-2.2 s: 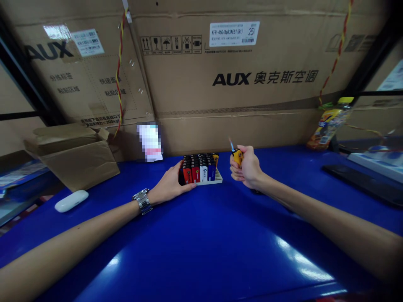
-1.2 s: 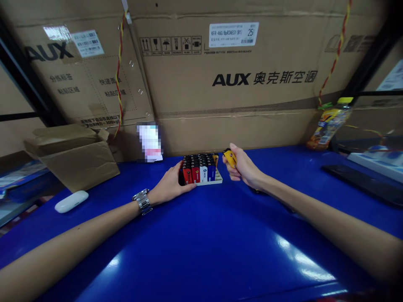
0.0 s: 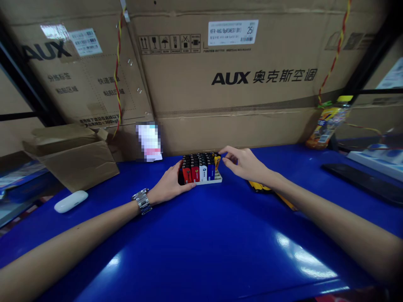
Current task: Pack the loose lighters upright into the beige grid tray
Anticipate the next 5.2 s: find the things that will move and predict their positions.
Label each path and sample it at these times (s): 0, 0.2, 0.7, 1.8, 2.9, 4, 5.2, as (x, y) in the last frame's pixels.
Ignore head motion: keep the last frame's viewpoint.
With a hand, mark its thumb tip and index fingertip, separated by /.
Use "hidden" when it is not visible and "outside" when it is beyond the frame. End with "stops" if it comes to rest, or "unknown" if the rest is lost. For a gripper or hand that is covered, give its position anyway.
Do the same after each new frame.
yellow lighter: (255, 185) (255, 185) (255, 185) (225, 175) (233, 158) (232, 162) (218, 164)
right hand: (225, 160)/(218, 156) (225, 162)/(216, 155) (228, 160)/(223, 156) (237, 179)/(226, 175) (229, 145)/(231, 161) (228, 149)/(233, 167) (220, 164)/(218, 162)

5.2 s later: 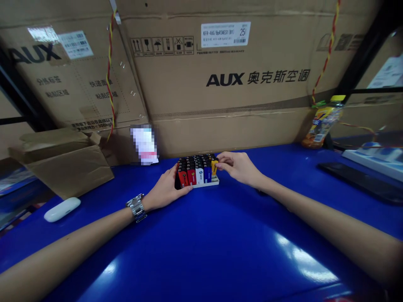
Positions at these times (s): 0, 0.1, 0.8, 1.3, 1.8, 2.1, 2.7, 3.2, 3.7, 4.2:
yellow lighter: hidden hidden hidden (228, 180) (226, 179) (225, 162) (218, 152) (226, 160) (231, 163) (230, 163)

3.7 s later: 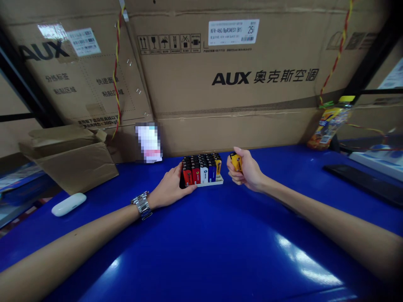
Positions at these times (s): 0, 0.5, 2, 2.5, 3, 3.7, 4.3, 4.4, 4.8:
yellow lighter: (236, 162) (236, 162) (220, 169) stops
yellow lighter: (288, 201) (288, 201) (288, 201) (288, 201) (256, 180) (236, 155) (238, 157) (238, 158) (236, 160)
right hand: (233, 148)/(234, 165) (233, 149)/(232, 162) (221, 164)/(220, 163) (236, 167)/(249, 168) (247, 181)/(237, 173) (228, 150)/(231, 163) (224, 157)/(237, 168) (224, 156)/(238, 168) (225, 162)/(240, 168)

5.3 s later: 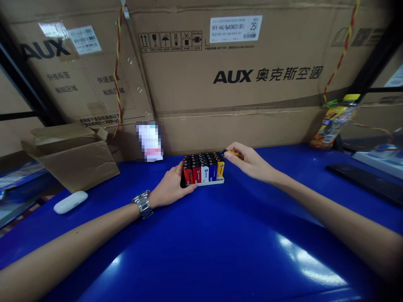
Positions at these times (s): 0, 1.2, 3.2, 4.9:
beige grid tray: (206, 182) (206, 183) (221, 155) (221, 157)
bunch of assorted lighters: (203, 168) (208, 173) (217, 170) (221, 183)
left hand: (196, 185)/(193, 162) (228, 171)/(229, 152) (205, 151)/(211, 156) (210, 141)/(218, 150)
right hand: (226, 153)/(227, 158) (224, 188)/(239, 185) (212, 167)/(215, 143) (225, 152)/(219, 147)

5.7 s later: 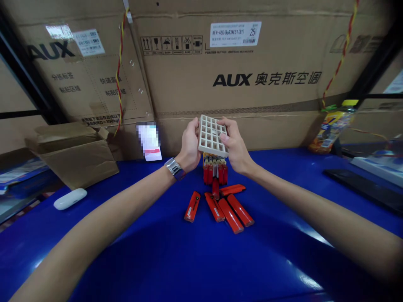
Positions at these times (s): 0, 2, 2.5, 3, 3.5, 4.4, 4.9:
beige grid tray: (213, 137) (170, 178) (170, 178) (170, 178) (170, 178) (187, 178) (202, 179)
red lighter: (192, 206) (192, 206) (193, 202) (197, 186) (200, 172) (228, 161) (227, 160)
bunch of assorted lighters: (215, 174) (220, 181) (221, 178) (225, 173) (221, 179) stops
right hand: (220, 135)/(215, 124) (212, 159)/(212, 161) (213, 197)/(209, 180) (213, 187)/(206, 178) (202, 170)/(203, 177) (227, 145)/(228, 166) (228, 147)/(227, 166)

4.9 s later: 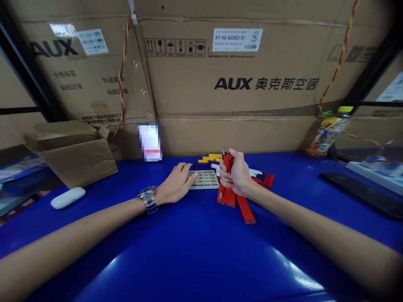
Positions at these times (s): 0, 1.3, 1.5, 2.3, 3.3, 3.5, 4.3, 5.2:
beige grid tray: (203, 180) (196, 180) (195, 181) (193, 182) (196, 180) stops
red lighter: (227, 162) (182, 165) stops
red lighter: (246, 210) (246, 210) (246, 210) (246, 210) (247, 191) (223, 176) (219, 166) (217, 167)
left hand: (197, 174)/(194, 165) (187, 190)/(176, 158) (186, 189)/(175, 157) (187, 189)/(179, 160) (186, 189)/(180, 162) stops
right hand: (229, 149)/(227, 167) (182, 159)/(182, 160) (180, 160)/(181, 160) (190, 170)/(194, 167) (248, 202)/(253, 202) (224, 183)/(223, 180) (219, 155)/(218, 168) (217, 157)/(214, 169)

